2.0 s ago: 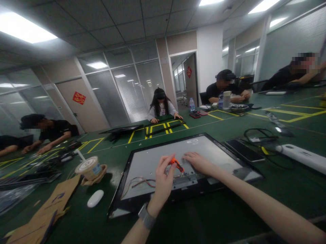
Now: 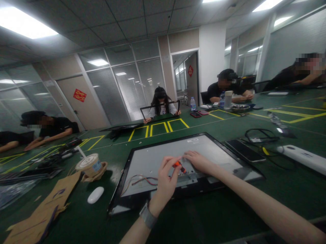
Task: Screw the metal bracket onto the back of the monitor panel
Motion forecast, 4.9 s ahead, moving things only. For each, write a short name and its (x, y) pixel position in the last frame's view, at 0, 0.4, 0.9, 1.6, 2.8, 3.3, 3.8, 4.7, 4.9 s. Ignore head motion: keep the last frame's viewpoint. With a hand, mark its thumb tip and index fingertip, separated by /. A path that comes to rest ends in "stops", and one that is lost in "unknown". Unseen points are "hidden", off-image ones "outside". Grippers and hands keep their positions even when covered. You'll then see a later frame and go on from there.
left hand: (178, 165)/(181, 159) (175, 164)/(177, 156) (177, 164)/(179, 158) (173, 161)/(175, 153) (172, 160)/(175, 156) (177, 163)/(179, 157) (175, 162)/(177, 156) (175, 163)/(177, 157) (173, 161)/(175, 151)

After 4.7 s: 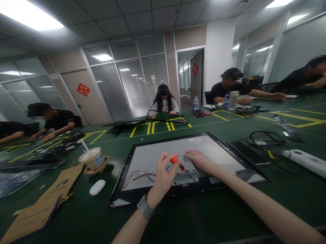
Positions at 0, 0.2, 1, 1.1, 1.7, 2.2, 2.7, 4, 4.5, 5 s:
left hand: (178, 160)/(180, 155) (175, 158)/(178, 149) (178, 160)/(180, 154) (177, 159)/(180, 154) (178, 160)/(181, 155) (178, 160)/(180, 155) (179, 160)/(179, 158) (177, 160)/(180, 153) stops

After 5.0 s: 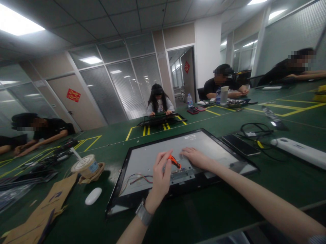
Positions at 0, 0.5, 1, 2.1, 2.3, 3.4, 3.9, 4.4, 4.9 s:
orange and black screwdriver: (175, 162) (175, 163) (163, 160) (166, 163) stops
left hand: (169, 159)/(173, 151) (172, 159)/(173, 153) (161, 154)/(157, 151) (163, 158)/(165, 154) (164, 156)/(164, 154) (162, 159)/(164, 154) (160, 160)/(165, 154) (162, 158)/(164, 153) (163, 156)/(163, 153)

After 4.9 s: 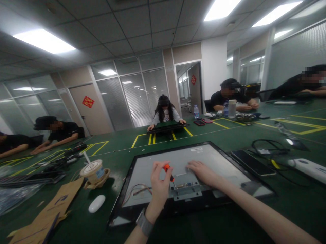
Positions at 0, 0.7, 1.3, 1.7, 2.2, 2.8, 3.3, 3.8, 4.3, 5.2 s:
left hand: (170, 167)/(170, 163) (169, 167)/(172, 163) (171, 167)/(171, 163) (167, 167)/(172, 162) (164, 164)/(168, 158) (170, 168)/(171, 163) (170, 167)/(170, 163) (170, 168)/(172, 164) (167, 167)/(171, 162) (171, 167)/(171, 162)

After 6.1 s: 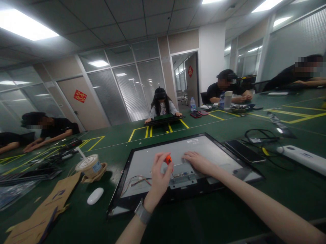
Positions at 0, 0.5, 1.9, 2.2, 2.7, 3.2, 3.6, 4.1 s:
orange and black screwdriver: (169, 165) (169, 166) (169, 163) (169, 166) (171, 164) (173, 166) (178, 164) (177, 165)
left hand: (171, 162)/(171, 154) (169, 162)/(169, 156) (168, 162)/(169, 151) (169, 162)/(169, 155) (170, 161)/(164, 158) (174, 164)/(169, 160) (176, 164)/(178, 155) (173, 162)/(175, 155)

